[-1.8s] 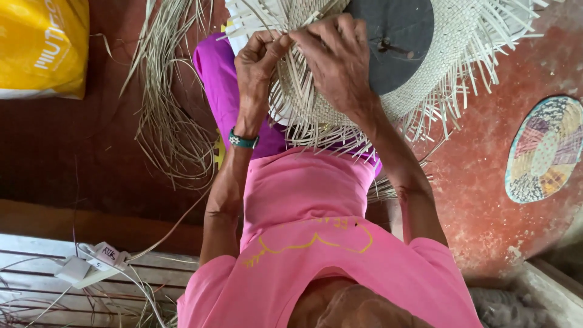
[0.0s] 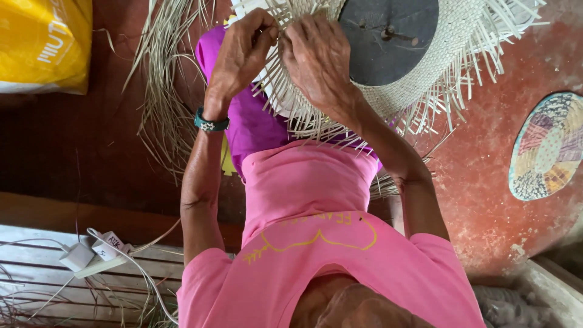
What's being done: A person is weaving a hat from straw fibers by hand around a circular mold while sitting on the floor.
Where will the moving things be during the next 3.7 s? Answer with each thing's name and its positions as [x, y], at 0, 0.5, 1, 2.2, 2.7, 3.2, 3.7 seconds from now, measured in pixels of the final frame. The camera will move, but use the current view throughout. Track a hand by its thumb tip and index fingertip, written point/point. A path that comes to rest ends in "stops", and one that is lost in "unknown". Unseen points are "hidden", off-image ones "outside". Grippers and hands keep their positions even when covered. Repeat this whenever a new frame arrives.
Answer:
left hand: [276, 34]/[277, 35] [279, 26]/[274, 33] [276, 23]/[282, 16] [278, 22]/[278, 22] [284, 24]/[285, 30] [284, 21]/[284, 17] [289, 16]/[291, 25]

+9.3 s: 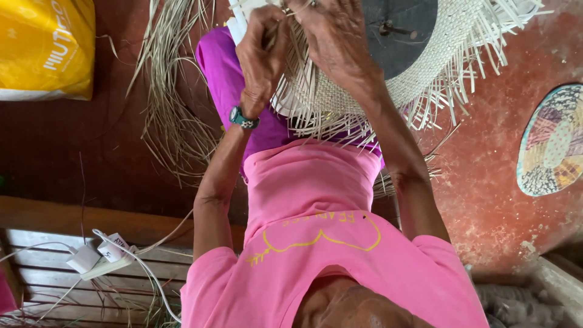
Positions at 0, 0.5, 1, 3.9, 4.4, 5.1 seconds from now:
left hand: [286, 21]/[280, 15] [280, 11]/[278, 7] [279, 15]/[280, 5] [289, 4]/[288, 14] [291, 12]/[289, 12] [285, 7]/[292, 25]
right hand: [306, 17]/outside [312, 23]/[285, 0] [287, 6]/[287, 9] [299, 17]/[294, 18] unknown

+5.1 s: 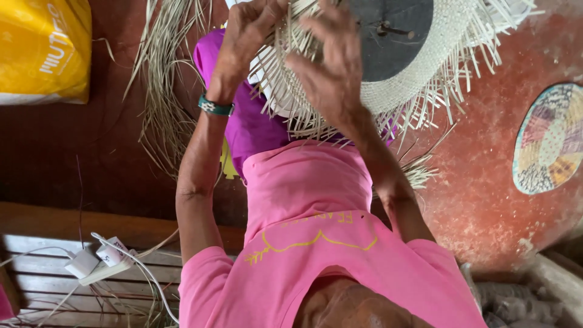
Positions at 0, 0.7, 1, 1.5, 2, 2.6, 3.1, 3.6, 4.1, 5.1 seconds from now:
left hand: [279, 7]/[286, 26] [304, 14]/[287, 41] [312, 32]/[302, 53] [290, 61]/[275, 88] [291, 57]/[275, 84] [281, 54]/[274, 79] [281, 53]/[273, 78] [282, 51]/[278, 70] [278, 57]/[268, 51] [259, 66]/[260, 59]
right hand: [287, 44]/[290, 51] [393, 34]/[401, 18] [404, 33]/[388, 32] [397, 25]/[381, 27] [399, 28]/[383, 33] [430, 102]/[418, 107] [452, 312]/[357, 316] [338, 68]/[349, 65] [290, 51]/[271, 40] [255, 80]/[241, 72]

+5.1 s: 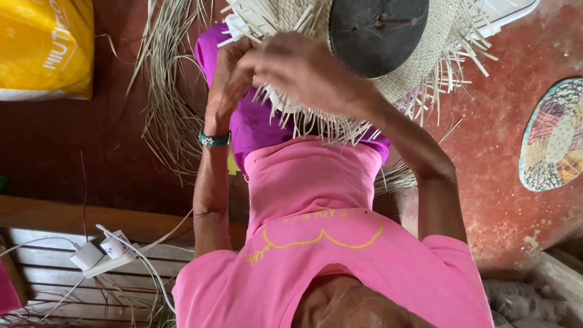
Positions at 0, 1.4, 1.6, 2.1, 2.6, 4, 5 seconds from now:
left hand: [265, 64]/[266, 56] [271, 60]/[270, 64] [272, 58]/[269, 63] [273, 61]/[273, 62] [273, 61]/[276, 62] [279, 53]/[277, 61] [281, 54]/[274, 56]
right hand: [261, 78]/[246, 70] [325, 24]/outside [288, 42]/[275, 41] [274, 46]/[275, 48] [284, 41]/[271, 42] [275, 31]/[282, 28] [291, 42]/[278, 39]

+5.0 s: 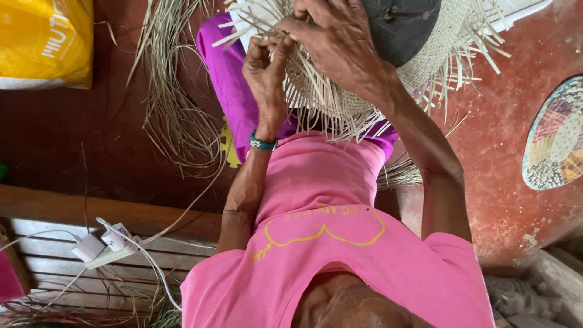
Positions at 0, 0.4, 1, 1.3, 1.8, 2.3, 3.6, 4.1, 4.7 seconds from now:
left hand: [287, 45]/[280, 46] [285, 39]/[274, 35] [274, 42]/[272, 44] [276, 48]/[277, 47] [279, 47]/[275, 50] [276, 41]/[273, 50] [277, 41]/[276, 52] [276, 37]/[278, 48] [283, 41]/[284, 52]
right hand: [299, 32]/[285, 28] [293, 35]/[290, 37] [270, 46]/[270, 43] [283, 58]/[298, 51] [291, 20]/[294, 25] [317, 18]/[264, 0] [289, 17]/[286, 24] [305, 42]/[296, 41] [291, 18]/[293, 17]

